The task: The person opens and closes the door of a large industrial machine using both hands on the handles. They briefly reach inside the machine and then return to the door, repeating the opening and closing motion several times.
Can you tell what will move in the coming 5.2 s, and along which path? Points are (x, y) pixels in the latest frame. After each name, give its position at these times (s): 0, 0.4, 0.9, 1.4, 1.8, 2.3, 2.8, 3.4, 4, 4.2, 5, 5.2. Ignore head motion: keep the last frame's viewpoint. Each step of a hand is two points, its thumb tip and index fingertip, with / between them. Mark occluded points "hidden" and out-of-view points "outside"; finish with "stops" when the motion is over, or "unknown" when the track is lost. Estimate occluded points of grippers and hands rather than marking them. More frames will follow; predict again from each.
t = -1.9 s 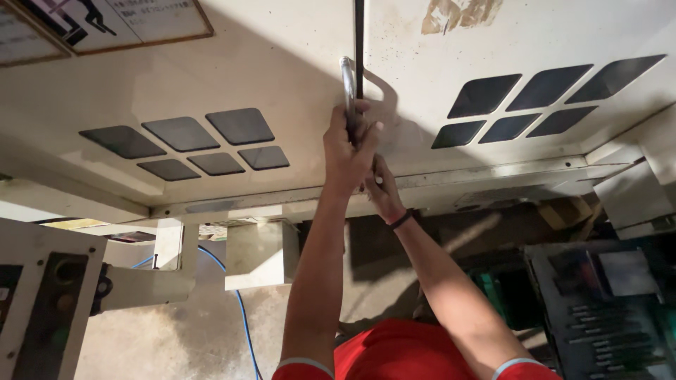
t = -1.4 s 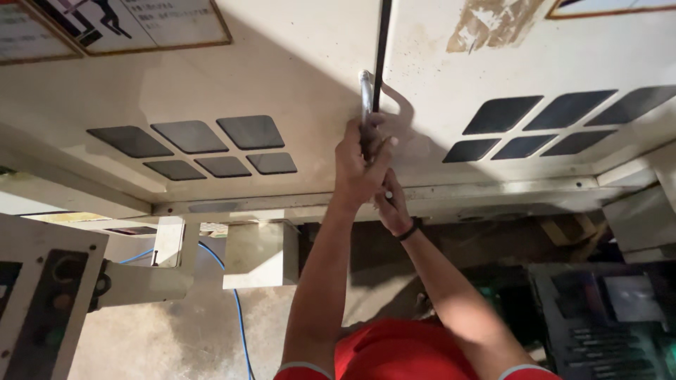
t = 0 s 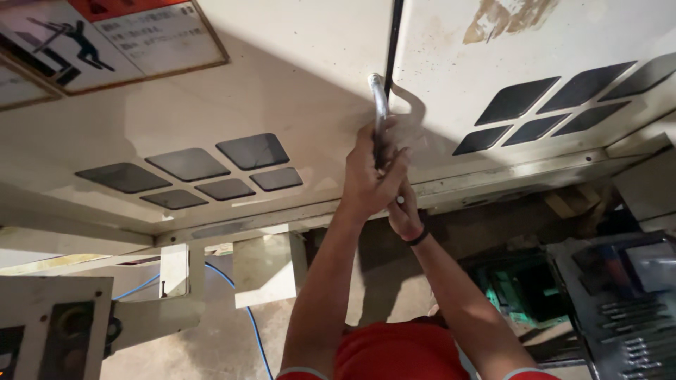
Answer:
cream sliding machine door with windows and long handle: (206, 140) (206, 143) (207, 139) (205, 139) (205, 136) (201, 134) (205, 127) (205, 121) stops
cream sliding machine door with windows and torn sticker: (570, 70) (574, 73) (568, 70) (571, 66) (562, 64) (554, 63) (551, 55) (548, 49) (548, 47) (551, 46) (590, 42) (597, 41)
small bunch of thin metal rods: (399, 199) (401, 203) (400, 198) (403, 198) (400, 193) (391, 194) (392, 186) (391, 180) (391, 181) (393, 180) (414, 179) (418, 181)
left hand: (405, 153)/(390, 120) (408, 157)/(389, 121) (405, 148)/(384, 116) (405, 145)/(381, 115) (401, 140)/(376, 112) (394, 139)/(374, 113) (396, 133)/(379, 105) (395, 127)/(380, 100) stops
right hand: (384, 192)/(389, 161) (387, 192)/(392, 163) (385, 192)/(390, 160) (386, 193)/(386, 167) (383, 187)/(384, 159) (377, 185)/(377, 168) (379, 177)/(376, 166) (377, 171)/(374, 162) (377, 169)/(374, 151) (379, 169)/(377, 147) (404, 163)/(398, 149) (410, 164)/(403, 146)

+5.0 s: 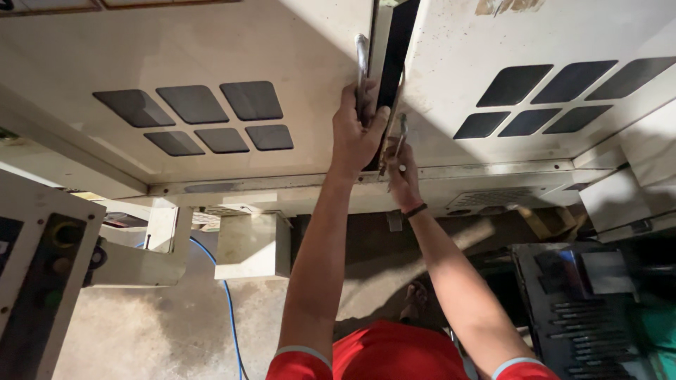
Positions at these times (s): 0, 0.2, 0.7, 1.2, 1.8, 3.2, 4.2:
cream sliding machine door with windows and torn sticker: (564, 60) (570, 59) (578, 59) stops
right hand: (391, 154)/(388, 141) (396, 155)/(393, 139) (401, 156)/(399, 139) stops

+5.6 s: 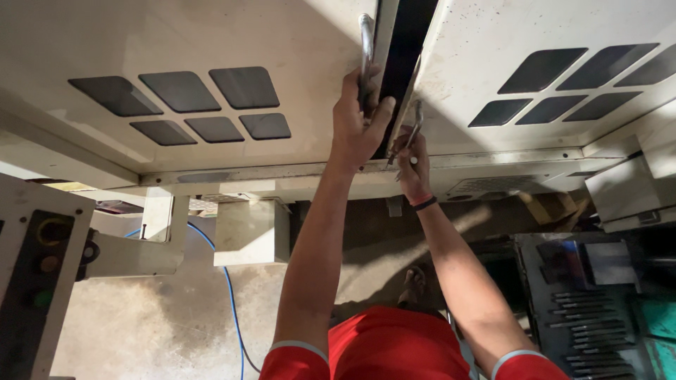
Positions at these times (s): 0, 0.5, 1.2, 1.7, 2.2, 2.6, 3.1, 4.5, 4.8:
cream sliding machine door with windows and long handle: (200, 65) (200, 66) (198, 67) (197, 68) (196, 67) (196, 67) (196, 67) (189, 77) (188, 75)
cream sliding machine door with windows and torn sticker: (600, 43) (602, 44) (602, 45) (602, 47) (566, 49) (547, 49) (550, 48) (549, 66) (553, 63)
small bunch of thin metal rods: (409, 164) (410, 165) (409, 165) (402, 163) (383, 165) (370, 165) (377, 167) (377, 180) (377, 178)
left hand: (389, 101)/(375, 68) (390, 101)/(375, 68) (390, 103)/(375, 70) (392, 104)/(374, 70) (389, 104)/(372, 70) (389, 102)/(368, 66) (389, 104)/(367, 66) (383, 117)/(361, 81) (382, 118)/(360, 80)
right hand: (403, 147)/(401, 129) (404, 147)/(402, 129) (405, 150)/(402, 131) (399, 144)/(400, 131) (375, 150)/(378, 133) (356, 161)/(367, 130) (365, 155)/(369, 135) (363, 172)/(365, 147) (363, 169)/(364, 146)

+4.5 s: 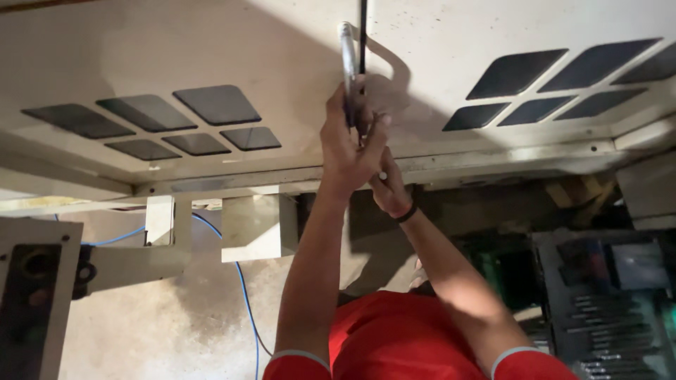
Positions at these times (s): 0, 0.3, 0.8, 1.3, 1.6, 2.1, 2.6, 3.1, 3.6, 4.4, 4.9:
cream sliding machine door with windows and long handle: (163, 88) (161, 85) (167, 82) (171, 72) (174, 67) (176, 63) (176, 63) (173, 65) (172, 84) (190, 119) (190, 107)
cream sliding machine door with windows and torn sticker: (580, 44) (585, 41) (584, 36) (578, 22) (578, 15) (608, 10) (648, 7) (652, 10) (611, 59) (562, 100) (573, 95)
small bunch of thin metal rods: (381, 176) (381, 175) (381, 168) (382, 161) (383, 158) (398, 155) (418, 153) (419, 155) (424, 158) stops
left hand: (384, 117)/(356, 77) (382, 118)/(356, 76) (386, 111)/(360, 70) (388, 94)/(370, 67) (388, 81)/(372, 66) (388, 80)/(372, 64) (392, 82)/(375, 60) (390, 86)/(373, 59) (393, 85)/(372, 64) (400, 89)/(386, 105) (396, 89)/(380, 101)
right hand: (366, 168)/(368, 141) (367, 165)/(367, 141) (366, 159)/(373, 131) (376, 139)/(366, 120) (382, 135)/(366, 122) (399, 127)/(383, 117) (422, 126)/(406, 117) (425, 129)/(409, 118) (428, 132)/(416, 118) (432, 136)/(418, 121) (428, 140)/(414, 122)

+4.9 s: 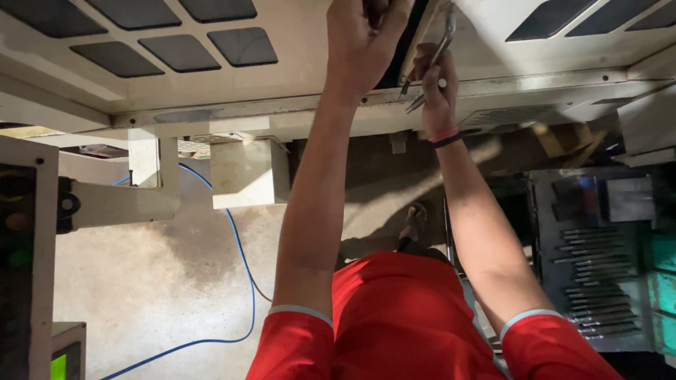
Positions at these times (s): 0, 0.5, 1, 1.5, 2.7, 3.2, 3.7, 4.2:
cream sliding machine door with windows and long handle: (171, 11) outside outside outside outside outside outside outside
cream sliding machine door with windows and torn sticker: (597, 11) outside outside outside outside outside outside outside
small bunch of thin metal rods: (427, 94) (427, 94) (426, 94) (428, 95) (429, 97) (429, 96) (419, 96) (397, 100)
left hand: outside/(388, 14) outside outside outside (412, 2)/outside (412, 2)/outside (407, 2)/outside (407, 7)/outside
right hand: (434, 68)/(420, 49) (433, 66)/(420, 48) (432, 64)/(419, 49) (433, 65)/(421, 49) (435, 72)/(423, 50) (435, 68)/(424, 51) (432, 61)/(424, 44) (398, 73)/(396, 53)

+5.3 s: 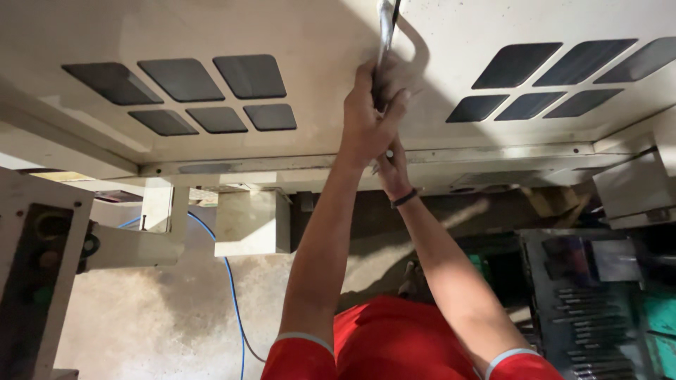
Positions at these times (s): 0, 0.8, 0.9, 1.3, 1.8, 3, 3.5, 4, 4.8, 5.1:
cream sliding machine door with windows and long handle: (204, 53) (203, 59) (203, 58) (205, 59) (213, 55) (201, 49) (158, 53) (130, 56) (73, 70) (71, 71)
cream sliding machine door with windows and torn sticker: (573, 38) (554, 48) (550, 48) (543, 49) (549, 43) (575, 35) (613, 33) (640, 34) (633, 40) (625, 43)
small bunch of thin metal rods: (383, 160) (382, 162) (382, 161) (380, 160) (384, 155) (394, 157) (411, 160) (430, 162) (458, 159) (458, 160)
left hand: (404, 94)/(383, 58) (397, 101)/(377, 68) (396, 102)/(377, 69) (391, 102)/(375, 69) (398, 98)/(381, 63) (387, 89)/(375, 62) (357, 89)/(343, 65) (333, 92)/(319, 73) (271, 85)/(251, 70) (272, 84)/(249, 71)
right hand: (374, 143)/(379, 119) (372, 148)/(374, 122) (372, 148)/(373, 124) (372, 147)/(369, 128) (374, 141)/(376, 119) (391, 135)/(383, 118) (410, 141)/(406, 121) (428, 143)/(421, 125) (471, 140)/(463, 118) (473, 140)/(466, 119)

